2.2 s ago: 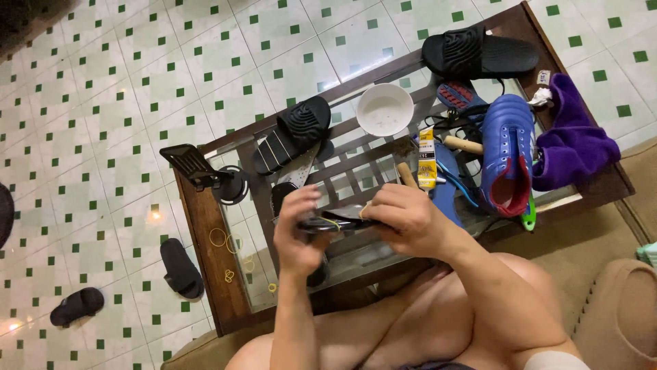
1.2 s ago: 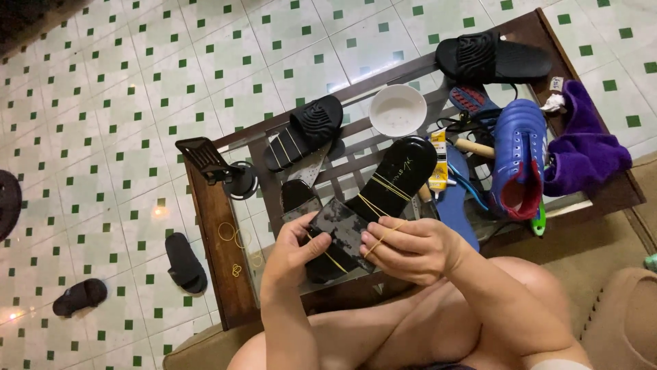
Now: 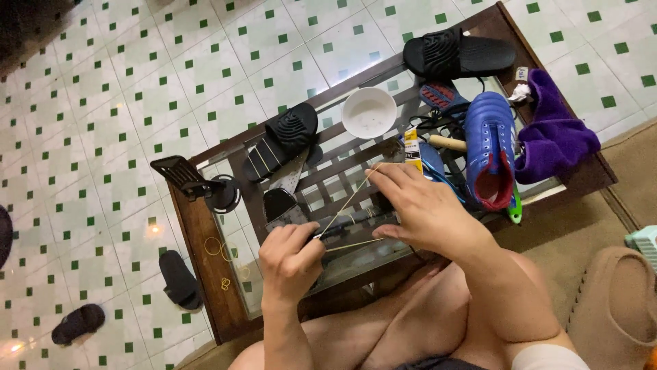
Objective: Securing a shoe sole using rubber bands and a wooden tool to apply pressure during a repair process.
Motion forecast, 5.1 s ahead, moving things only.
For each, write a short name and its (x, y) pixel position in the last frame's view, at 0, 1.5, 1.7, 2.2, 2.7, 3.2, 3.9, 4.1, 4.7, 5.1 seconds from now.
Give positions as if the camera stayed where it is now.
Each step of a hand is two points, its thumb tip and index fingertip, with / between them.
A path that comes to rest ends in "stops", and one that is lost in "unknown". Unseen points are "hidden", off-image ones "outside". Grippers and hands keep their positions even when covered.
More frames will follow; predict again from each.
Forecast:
black heeled sandal wrapped in rubber bands: (344, 224) (283, 199) (279, 203) (277, 200) (296, 184) (337, 208) (349, 217) (354, 213) (374, 208) (325, 191)
yellow rubber band: (345, 216) (321, 222) (325, 223) (333, 224) (357, 202) (347, 207) (352, 227) (347, 226) (332, 224) (320, 222)
left hand: (308, 233)/(313, 253) (269, 218)/(262, 206) (264, 222)/(257, 210) (261, 221)/(255, 209) (283, 222)/(271, 219) (306, 219)/(300, 220) (337, 228)/(346, 223) (351, 225)/(350, 218) (352, 227)/(353, 232) (305, 217)/(297, 202)
right hand: (378, 233)/(372, 176) (408, 250)/(394, 254) (400, 232)/(392, 242) (440, 234)/(412, 239) (396, 191)/(350, 148) (378, 240)/(359, 190) (351, 259)/(353, 228) (346, 238)/(357, 222) (355, 246)/(354, 210) (340, 223)/(362, 233)

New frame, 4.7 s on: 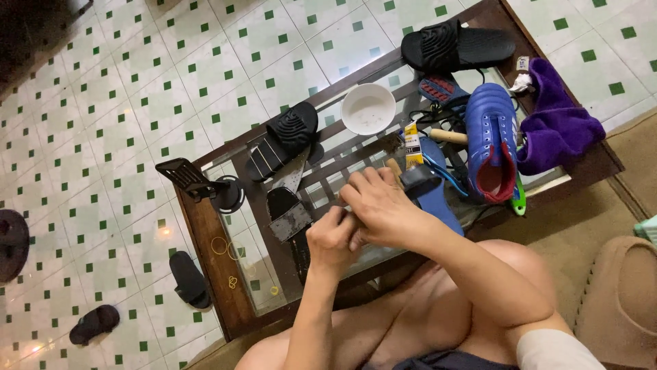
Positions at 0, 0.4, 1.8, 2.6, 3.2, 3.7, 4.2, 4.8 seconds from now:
black heeled sandal wrapped in rubber bands: (375, 203) (325, 187) (332, 199) (333, 198) (311, 193) (321, 188) (341, 188) (348, 195)
yellow rubber band: (333, 219) (321, 218) (329, 224) (329, 223) (313, 223) (314, 218) (323, 218) (333, 228)
left hand: (354, 222)/(354, 227) (307, 213)/(298, 199) (319, 218)/(317, 204) (311, 219)/(304, 205) (295, 217)/(287, 205) (307, 219)/(290, 208) (322, 221)/(307, 214) (311, 221)/(320, 221)
right hand: (357, 241)/(355, 205) (340, 218)/(362, 228) (349, 230)/(350, 233) (361, 232)/(365, 233) (343, 231)/(346, 233) (334, 210)/(329, 210) (332, 211)/(334, 212) (336, 217)/(335, 207)

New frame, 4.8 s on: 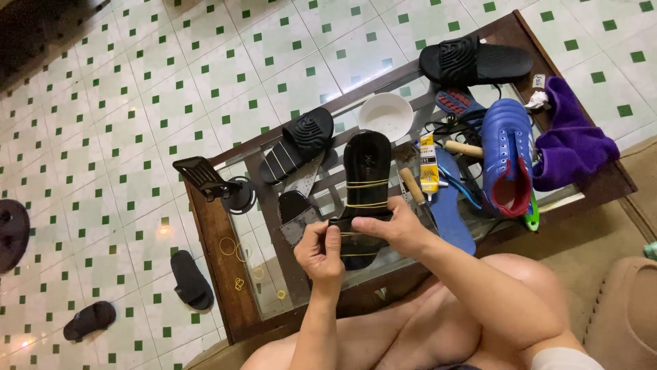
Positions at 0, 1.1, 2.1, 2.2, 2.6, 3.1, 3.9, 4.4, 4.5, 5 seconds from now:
black heeled sandal wrapped in rubber bands: (365, 200) (374, 187) (328, 195) (329, 195) (330, 216) (337, 217) (351, 221) (359, 221) (362, 217) (356, 220)
yellow rubber band: (349, 232) (359, 220) (337, 228) (337, 227) (343, 240) (351, 241) (362, 246) stops
left hand: (328, 225)/(337, 225) (323, 224)/(341, 230) (308, 219)/(315, 214) (307, 218)/(315, 214) (312, 214)/(326, 229) (326, 216)/(333, 230) (347, 216)/(341, 226) (361, 225)/(350, 232) (363, 226)/(354, 233) (361, 224)/(348, 230)
right hand: (352, 222)/(351, 212) (361, 207)/(362, 183) (355, 217)/(357, 232) (354, 217)/(357, 234) (355, 222)/(355, 234) (352, 215)/(371, 232) (350, 214)/(348, 211) (357, 229)/(351, 209) (352, 227)/(351, 210) (359, 215)/(357, 204)

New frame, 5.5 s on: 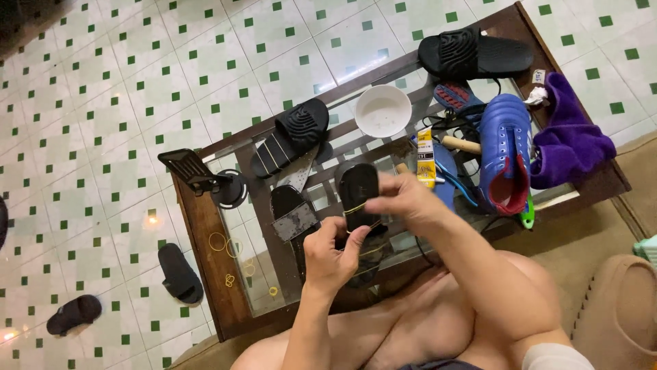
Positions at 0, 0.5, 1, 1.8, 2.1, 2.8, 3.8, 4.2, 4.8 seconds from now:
black heeled sandal wrapped in rubber bands: (361, 221) (367, 223) (373, 216) (361, 210) (367, 210) (369, 210) (363, 225) (357, 227) (335, 231)
yellow rubber band: (371, 251) (378, 252) hidden hidden hidden hidden (370, 252) (364, 253) (330, 256)
left hand: (362, 226)/(349, 234) (369, 227)/(356, 215) (373, 228)/(355, 226) (356, 226)/(333, 201) (367, 230)/(347, 203) (372, 229)/(348, 201) (361, 225)/(340, 206) (341, 215)/(339, 200) (317, 219)/(357, 205)
right hand: (362, 212)/(358, 200) (372, 197)/(374, 200) (352, 205)/(356, 201) (355, 223)/(371, 153) (361, 207)/(361, 182) (362, 204)/(363, 179) (374, 194)/(367, 170) (366, 222)/(372, 227) (375, 189)/(380, 214)

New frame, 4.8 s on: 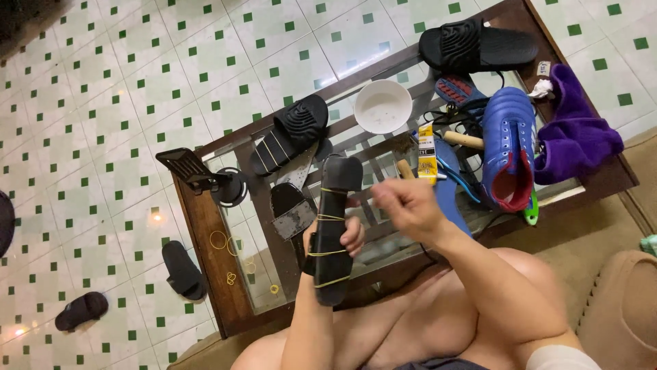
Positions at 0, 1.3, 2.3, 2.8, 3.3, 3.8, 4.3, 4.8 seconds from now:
black heeled sandal wrapped in rubber bands: (334, 228) (308, 230) (344, 201) (359, 201) (373, 200) (372, 188) (367, 184) (352, 189)
yellow rubber band: (328, 253) (309, 255) hidden hidden (353, 212) (352, 203) (351, 193) (346, 193)
left hand: (316, 216)/(356, 201) (295, 212)/(326, 216) (352, 225)/(336, 214) (331, 223)/(336, 218) (324, 229)/(333, 216) (337, 225)/(331, 218) (329, 218)/(321, 208) (334, 221)/(316, 203)
right hand: (373, 186)/(379, 211) (388, 164)/(363, 150) (352, 175)/(342, 177) (363, 207)/(359, 201) (409, 196)/(400, 187) (400, 186)/(396, 174) (403, 170)/(392, 161) (386, 176)/(371, 177)

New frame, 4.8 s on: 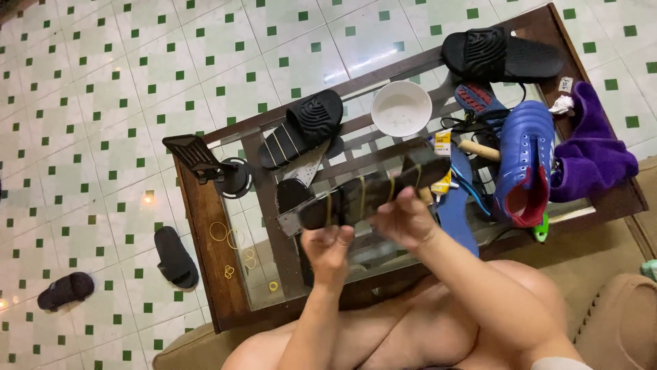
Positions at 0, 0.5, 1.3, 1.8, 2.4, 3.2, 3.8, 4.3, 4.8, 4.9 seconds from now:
black heeled sandal wrapped in rubber bands: (370, 193) (206, 266) outside (89, 362) (103, 361) (281, 289) (327, 249) (336, 237) stops
black sandal with grey patterned strap: (302, 222) (302, 222) (302, 222) (315, 230) stops
yellow rubber band: (362, 197) (201, 265) outside (104, 358) (120, 356) (284, 285) (329, 239) (330, 225) (335, 238) (338, 241)
yellow rubber band: hidden hidden hidden (280, 233) (271, 237) (349, 234) (377, 204) (358, 206) stops
left hand: (349, 225)/(330, 205) (186, 278)/(184, 261) outside outside/(42, 359) (90, 348)/(64, 355) (281, 270)/(267, 248) (303, 221)/(305, 214) (303, 216)/(307, 208) (323, 228)/(318, 222) (326, 233)/(323, 227)
right hand: (405, 183)/(389, 183) (342, 266)/(341, 254) (262, 249)/(252, 250) (311, 234)/(306, 200) (274, 237)/(278, 237) (354, 241)/(344, 255) (365, 209)/(358, 190) (347, 220)/(345, 183) (344, 219)/(341, 190) (348, 220)/(344, 194)

